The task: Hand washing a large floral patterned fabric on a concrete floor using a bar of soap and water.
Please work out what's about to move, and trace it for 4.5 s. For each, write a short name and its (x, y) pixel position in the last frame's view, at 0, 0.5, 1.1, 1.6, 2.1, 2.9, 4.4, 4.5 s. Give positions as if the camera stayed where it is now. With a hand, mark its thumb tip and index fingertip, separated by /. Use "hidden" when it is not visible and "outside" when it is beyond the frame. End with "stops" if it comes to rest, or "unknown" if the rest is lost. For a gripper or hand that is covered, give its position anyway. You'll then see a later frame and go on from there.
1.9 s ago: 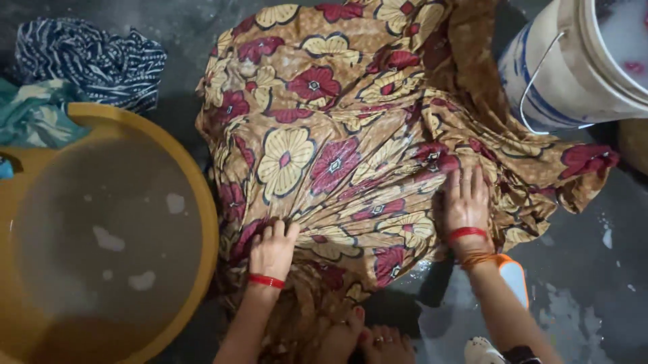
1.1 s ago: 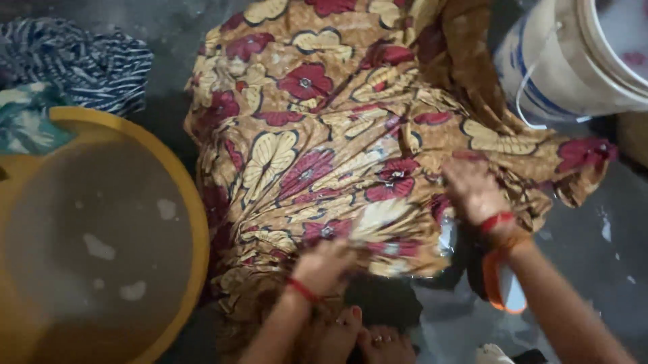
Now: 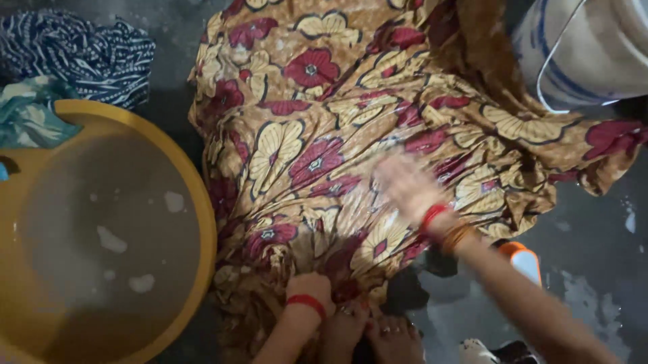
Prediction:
brown floral fabric: (349, 147) (345, 144) (348, 146) (350, 142) (348, 151) (345, 147) (337, 161) (335, 154)
left hand: (325, 303)/(320, 299) (369, 207)/(382, 184) (325, 250)/(332, 232) (304, 246)/(304, 239) (314, 237)/(316, 230) (335, 266)/(340, 256) (363, 257)/(350, 255) (356, 253)/(345, 247)
right hand: (394, 193)/(380, 169) (383, 241)/(375, 217) (380, 207)/(383, 178) (378, 195)/(387, 173) (451, 151)/(470, 131) (396, 199)/(391, 174) (394, 142)/(401, 112) (399, 124)/(413, 96)

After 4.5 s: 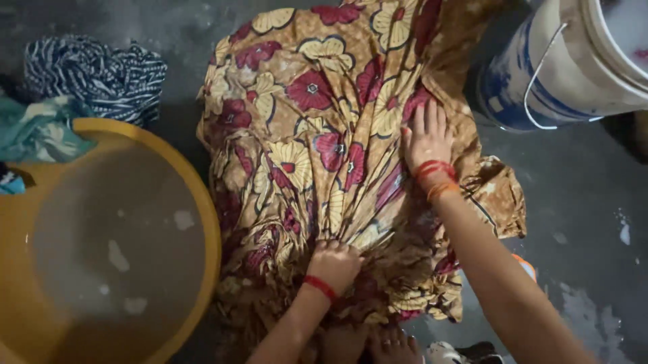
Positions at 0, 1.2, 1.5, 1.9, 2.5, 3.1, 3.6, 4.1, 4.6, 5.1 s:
brown floral fabric: (339, 167) (338, 174) (339, 173) (337, 178) (335, 175) (355, 180) (364, 197) (365, 198) (368, 212) (363, 214)
blue soap bar: hidden hidden (373, 178) hidden hidden hidden (342, 203) (351, 174) (359, 146) (366, 120)
left hand: (361, 263)/(350, 257) (356, 291)/(341, 290) (356, 294)/(340, 292) (363, 308)/(346, 303) (369, 347)/(353, 342) (325, 203)/(325, 185) (342, 281)/(338, 288) (347, 297)/(342, 298) (353, 311)/(342, 305) (354, 299)/(348, 295)
right hand: (399, 137)/(412, 111) (364, 167)/(358, 135) (357, 204)/(350, 173) (361, 161)/(352, 134) (363, 163)/(357, 139) (440, 161)/(443, 140) (337, 214)/(322, 183) (328, 257)/(310, 238) (335, 171)/(333, 146) (360, 136)/(359, 108)

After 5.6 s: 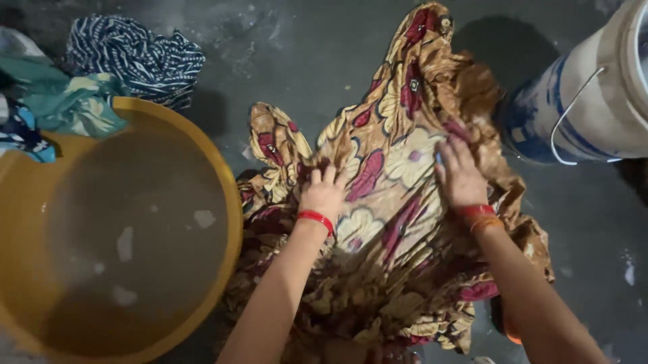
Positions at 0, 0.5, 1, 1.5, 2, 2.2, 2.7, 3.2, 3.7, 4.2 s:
brown floral fabric: (385, 217) (385, 226) (393, 229) (395, 224) (394, 230) (396, 222) (385, 227) (373, 237) (376, 239) (387, 243)
blue soap bar: (440, 159) (382, 160) (357, 168) (332, 176) hidden hidden hidden hidden hidden (488, 164)
left hand: (340, 201)/(342, 167) (336, 255)/(333, 256) (352, 181)/(358, 163) (323, 208)/(321, 206) (356, 172)/(356, 164) (378, 170)/(384, 144) (348, 179)/(354, 164) (327, 188)/(327, 180) (302, 169)/(304, 167) (356, 171)/(351, 158)
right hand: (435, 166)/(439, 145) (386, 158)/(380, 153) (388, 181)/(378, 164) (343, 180)/(330, 165) (401, 152)/(403, 133) (371, 188)/(368, 165) (436, 141)/(437, 131) (432, 139)/(426, 128) (449, 151)/(461, 140) (470, 135)/(479, 134)

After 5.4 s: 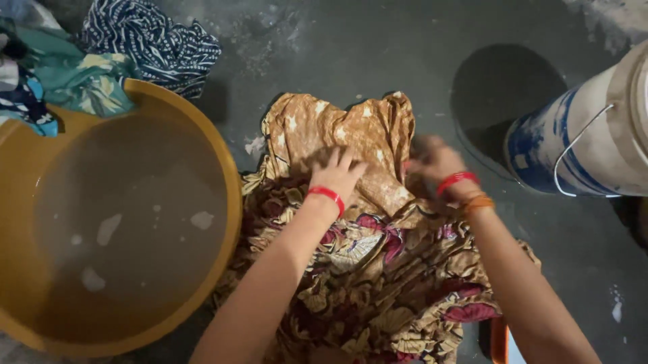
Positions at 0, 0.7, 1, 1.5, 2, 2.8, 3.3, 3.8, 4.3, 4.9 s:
blue soap bar: hidden (358, 180) (388, 170) (440, 153) (315, 220) (447, 224) (520, 210) stops
orange and white scrub brush: (505, 344) (505, 344) (505, 344) (505, 344) (505, 344) (505, 344) (505, 344) (540, 311) (339, 181) (369, 183)
left hand: (352, 189)/(358, 165) (332, 239)/(339, 204) (332, 237)/(341, 198) (334, 241)/(340, 199) (315, 214)/(317, 203) (379, 254)/(378, 226) (342, 248)/(347, 231) (246, 196)/(251, 187) (251, 158)/(254, 170) (321, 223)/(316, 213)
right hand: (412, 164)/(423, 148) (352, 191)/(341, 178) (413, 151)/(414, 132) (422, 170)/(418, 148) (359, 239)/(358, 206) (448, 231)/(446, 227) (514, 279)/(534, 262) (528, 304)/(537, 292) (344, 199)/(331, 177) (373, 194)/(363, 171)

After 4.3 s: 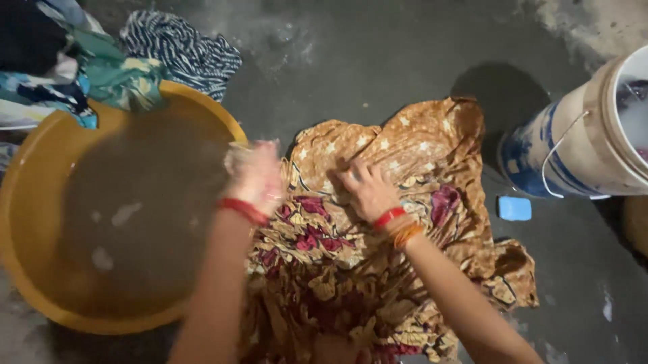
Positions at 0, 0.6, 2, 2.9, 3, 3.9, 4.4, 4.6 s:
brown floral fabric: (370, 238) (376, 234) (383, 237) (375, 235) (375, 236) (379, 236) (376, 222) (378, 222)
orange and white scrub brush: (354, 176) (381, 180) (363, 188) (467, 154) (473, 154) (464, 166) (470, 170) (460, 163)
left hand: (272, 156)/(274, 166) (333, 220)/(328, 211) (310, 209)/(312, 203) (313, 203)/(315, 200) (315, 204)/(317, 201) (359, 181)/(345, 147) (295, 80)/(284, 76) (320, 126)/(319, 114)
right hand: (357, 195)/(345, 174) (383, 192)/(375, 171) (372, 204)/(356, 190) (458, 162)/(455, 146) (456, 162)/(457, 150) (451, 172)/(457, 158) (458, 181)/(463, 160) (449, 179)/(452, 157)

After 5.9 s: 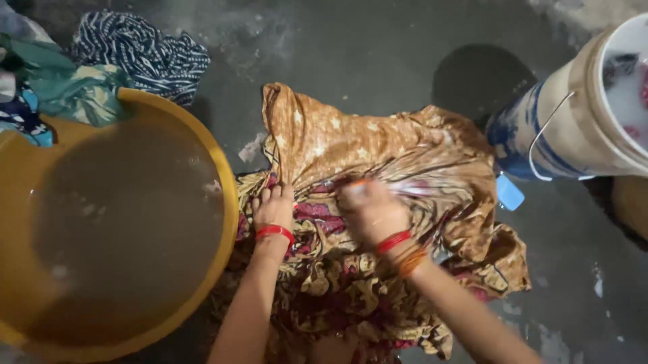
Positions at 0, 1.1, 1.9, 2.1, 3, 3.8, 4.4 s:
brown floral fabric: (370, 222) (356, 223) (373, 232) (364, 222) (369, 229) stops
orange and white scrub brush: (358, 192) (436, 142) (341, 206) (365, 165) (345, 191) (355, 173) (405, 167)
left hand: (283, 198)/(283, 184) (285, 191)/(280, 183) (317, 259)/(313, 254) (314, 267)/(306, 266) (322, 279)/(312, 278) (318, 292)/(308, 291) (344, 209)/(344, 194)
right hand: (376, 203)/(362, 187) (425, 157)/(418, 143) (350, 203)/(337, 192) (368, 185)/(359, 173) (362, 209)/(346, 189) (349, 188)/(346, 180) (395, 185)/(389, 173)

